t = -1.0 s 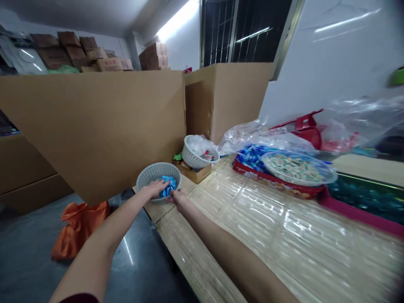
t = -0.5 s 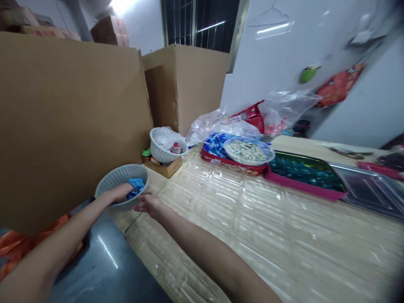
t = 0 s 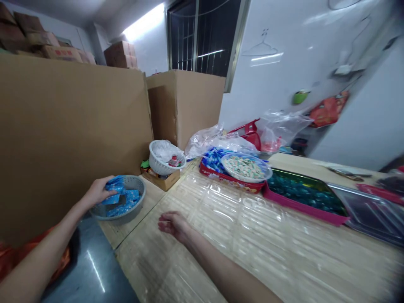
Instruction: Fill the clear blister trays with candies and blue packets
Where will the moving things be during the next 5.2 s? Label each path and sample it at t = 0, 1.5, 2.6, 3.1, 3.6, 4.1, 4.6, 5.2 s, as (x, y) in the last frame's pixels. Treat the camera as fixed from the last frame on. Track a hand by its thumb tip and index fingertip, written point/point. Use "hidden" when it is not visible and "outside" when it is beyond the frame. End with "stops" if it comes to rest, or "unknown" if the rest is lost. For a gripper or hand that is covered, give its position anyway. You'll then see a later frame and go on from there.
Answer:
bunch of blue packets: hidden hidden (164, 241) (156, 261) outside outside outside outside
blue packet: hidden hidden (186, 231) (178, 213) stops
blue packet: hidden hidden hidden hidden hidden (138, 296) (136, 294) (140, 269)
right hand: (164, 217)/(164, 215) (195, 186)/(195, 186) (186, 223)/(188, 226) (172, 225)/(174, 228) (164, 225)/(160, 228) (143, 282)/(142, 286) (135, 277)/(132, 281) (134, 254)/(131, 258)

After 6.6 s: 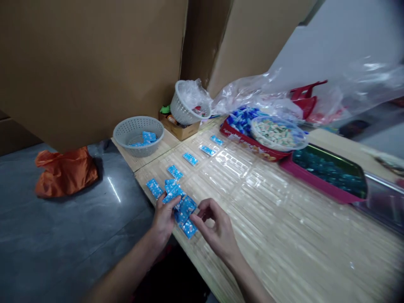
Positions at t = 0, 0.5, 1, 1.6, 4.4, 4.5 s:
bunch of blue packets: (179, 200) (191, 189) (177, 182) (187, 174) (223, 171) (222, 173)
blue packet: (188, 206) (220, 194) (204, 196) (209, 200) stops
left hand: (183, 196)/(176, 191) (196, 186)/(188, 182) (179, 182)/(174, 177) (193, 173)/(185, 168) (224, 176)/(219, 169) (227, 173)/(219, 173)
right hand: (191, 214)/(197, 213) (226, 191)/(225, 197) (210, 192)/(208, 197) (228, 171)/(225, 175) unknown

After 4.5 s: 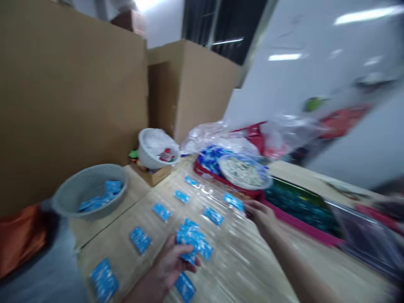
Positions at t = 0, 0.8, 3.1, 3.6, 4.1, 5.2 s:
bunch of blue packets: (193, 242) (210, 247) hidden hidden outside outside
blue packet: (234, 202) (222, 200) stops
left hand: (197, 246)/(190, 239) (221, 256)/(211, 249) unknown
right hand: (242, 200)/(245, 204) (220, 243)/(219, 239) unknown

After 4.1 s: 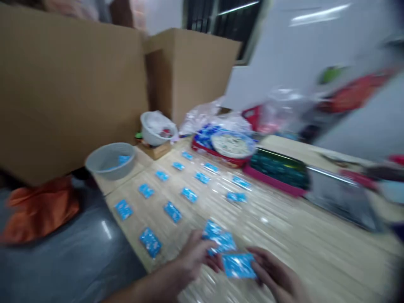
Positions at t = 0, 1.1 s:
bunch of blue packets: (218, 239) (202, 254)
left hand: (220, 243)/(215, 239) (206, 255)/(200, 256)

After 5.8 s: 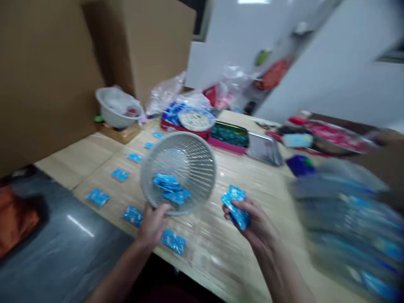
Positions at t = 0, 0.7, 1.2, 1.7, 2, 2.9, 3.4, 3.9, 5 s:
grey perforated plastic basket: (178, 173) (193, 180) (198, 184) (185, 182) (181, 182) (173, 183) (171, 183) (168, 184) (161, 182)
bunch of blue packets: (236, 206) (248, 265) (253, 259) (232, 223) (225, 236) (223, 235) (214, 248) (214, 246) (216, 242)
blue packet: hidden (233, 276) (225, 269) stops
left hand: (169, 202)/(162, 189) (182, 211)/(172, 194) (185, 213)/(175, 198) (176, 211)/(166, 196) (174, 212)/(165, 198) (168, 212)/(160, 201) (167, 213)/(159, 202) (165, 215)/(157, 201) (161, 214)/(153, 202)
right hand: (230, 200)/(230, 200) (239, 274)/(241, 266) (247, 260)/(250, 263) (233, 229)/(234, 223) (223, 240)/(223, 237) (224, 247)/(214, 242) (219, 253)/(213, 256) (213, 245)/(215, 256) (221, 253)/(217, 254)

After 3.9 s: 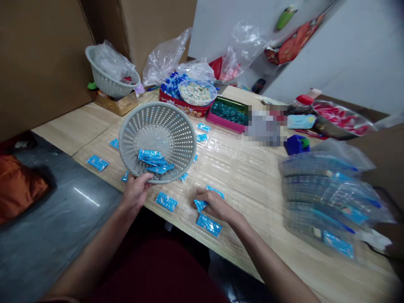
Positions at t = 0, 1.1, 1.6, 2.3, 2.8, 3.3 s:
grey perforated plastic basket: (158, 142) (152, 141) (37, 114) (63, 119) stops
bunch of blue packets: (200, 205) (202, 202) (227, 207) (206, 241) (219, 254) (217, 254)
left hand: (156, 174)/(150, 164) (152, 173)/(146, 165) (69, 147)/(60, 145) (131, 167)/(132, 166) (191, 203)/(190, 202) (198, 207)/(193, 213)
right hand: (200, 204)/(200, 211) (206, 210)/(202, 211) (213, 203)/(212, 201) (212, 237)/(203, 234) (220, 240)/(213, 241) (225, 245)/(213, 246)

